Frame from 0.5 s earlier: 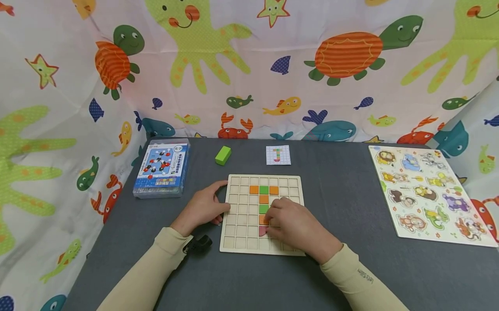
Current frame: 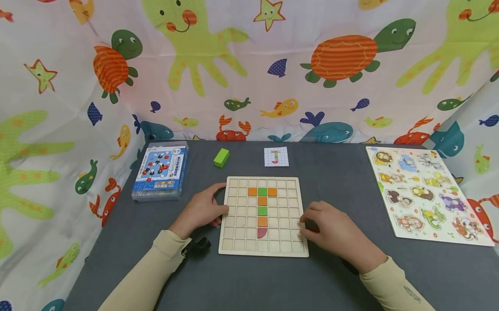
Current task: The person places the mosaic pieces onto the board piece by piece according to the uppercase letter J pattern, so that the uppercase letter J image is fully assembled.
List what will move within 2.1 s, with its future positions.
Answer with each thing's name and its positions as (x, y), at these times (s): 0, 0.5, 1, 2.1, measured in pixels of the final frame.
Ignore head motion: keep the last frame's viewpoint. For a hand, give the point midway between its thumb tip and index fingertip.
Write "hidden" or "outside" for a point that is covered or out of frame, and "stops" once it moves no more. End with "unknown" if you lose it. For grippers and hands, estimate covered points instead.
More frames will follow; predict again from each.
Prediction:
right hand: (302, 228) (323, 239) (318, 236) unknown

